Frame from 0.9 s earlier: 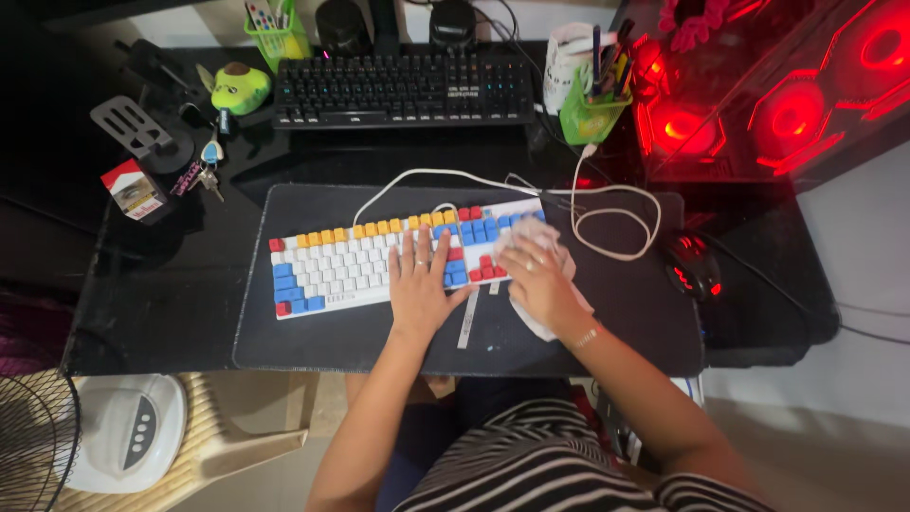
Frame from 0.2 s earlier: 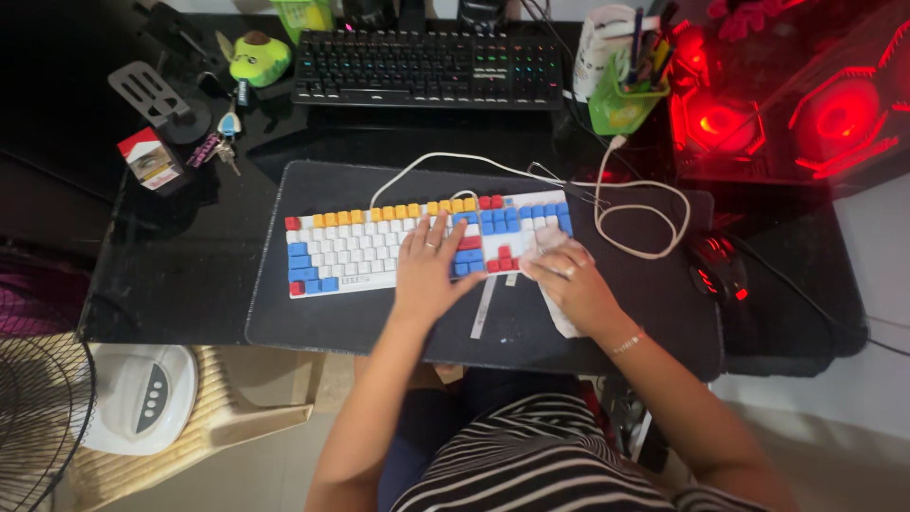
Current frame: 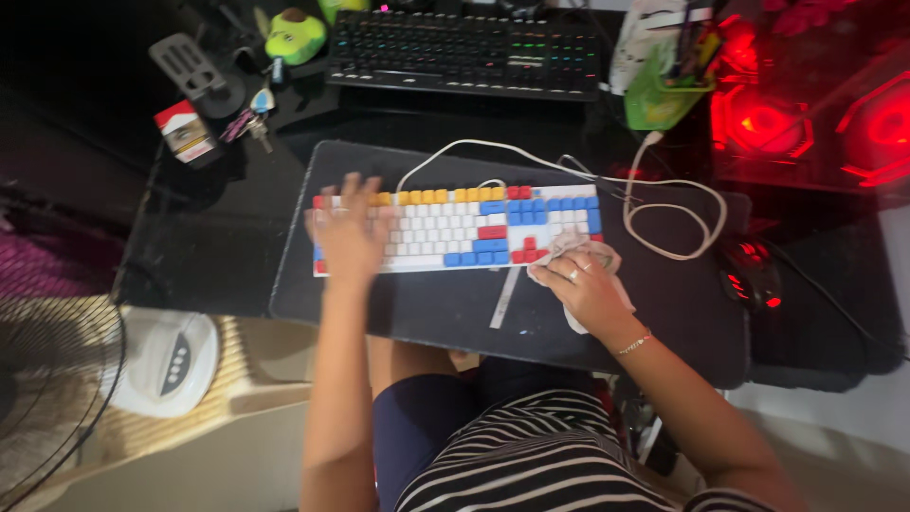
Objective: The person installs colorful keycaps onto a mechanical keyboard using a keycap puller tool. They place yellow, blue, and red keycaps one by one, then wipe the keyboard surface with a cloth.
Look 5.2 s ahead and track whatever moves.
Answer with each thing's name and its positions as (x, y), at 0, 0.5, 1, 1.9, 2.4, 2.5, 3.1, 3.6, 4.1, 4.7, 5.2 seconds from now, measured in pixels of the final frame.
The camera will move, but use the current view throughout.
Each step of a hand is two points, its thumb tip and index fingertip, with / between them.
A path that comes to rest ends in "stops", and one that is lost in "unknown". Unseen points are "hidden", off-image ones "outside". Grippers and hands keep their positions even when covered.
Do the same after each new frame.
white keyboard with colorful keycaps: (455, 230) (464, 224) (466, 220) (449, 219) (459, 219) (465, 218) (460, 218) (459, 217) (449, 222) (456, 261) (440, 205)
pale pink patterned cloth: (589, 273) (495, 264) (403, 264) (580, 281) (544, 282) (520, 284) (361, 294) (392, 280) (600, 239) (590, 252) (589, 218)
left hand: (393, 213)/(374, 182) (358, 233)/(345, 199) (353, 239)/(340, 200) (366, 244)/(343, 202) (356, 240)/(340, 202) (339, 237)/(330, 198) (262, 251)/(274, 188) (362, 244)/(330, 198) (361, 270)/(310, 198) (370, 319)/(342, 289) (333, 230)/(323, 240)
right hand: (551, 284)/(532, 270) (441, 283)/(422, 270) (370, 287)/(357, 276) (607, 263)/(594, 248) (544, 267)/(529, 252) (513, 278)/(497, 259) (332, 282)/(319, 268) (413, 235)/(390, 206) (621, 221)/(619, 194) (612, 231)/(601, 208) (618, 183)/(627, 149)

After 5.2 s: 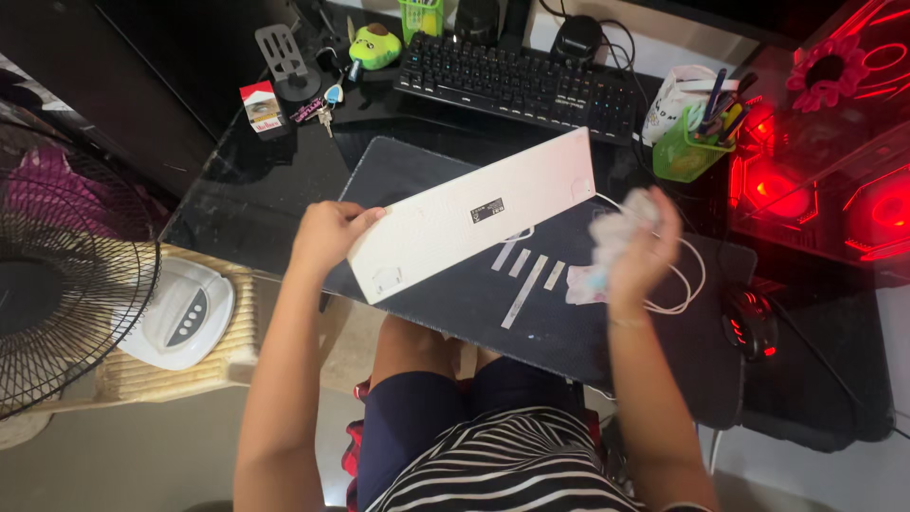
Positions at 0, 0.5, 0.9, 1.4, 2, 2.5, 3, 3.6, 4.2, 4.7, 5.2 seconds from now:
white keyboard with colorful keycaps: (476, 213) (475, 199) (467, 210) (475, 220) (477, 213) (461, 218) (461, 220) (470, 236) (460, 240) stops
pale pink patterned cloth: (611, 247) (442, 268) (485, 227) (458, 257) (436, 256) (557, 219) (590, 257) (567, 275) (565, 258) stops
left hand: (378, 217)/(364, 225) (371, 219)/(370, 242) (362, 218)/(360, 245) (367, 223)/(367, 250) (366, 218)/(367, 248) (383, 257)/(366, 255) (341, 238)/(357, 224) (339, 264)/(365, 234) (459, 265)/(436, 227) stops
right hand: (643, 221)/(655, 192) (384, 281)/(360, 259) (448, 196)/(437, 185) (404, 232)/(405, 226) (369, 260)/(369, 227) (548, 155)/(551, 137) (606, 166)/(601, 150) (556, 221)/(547, 204) (488, 263)/(493, 226) stops

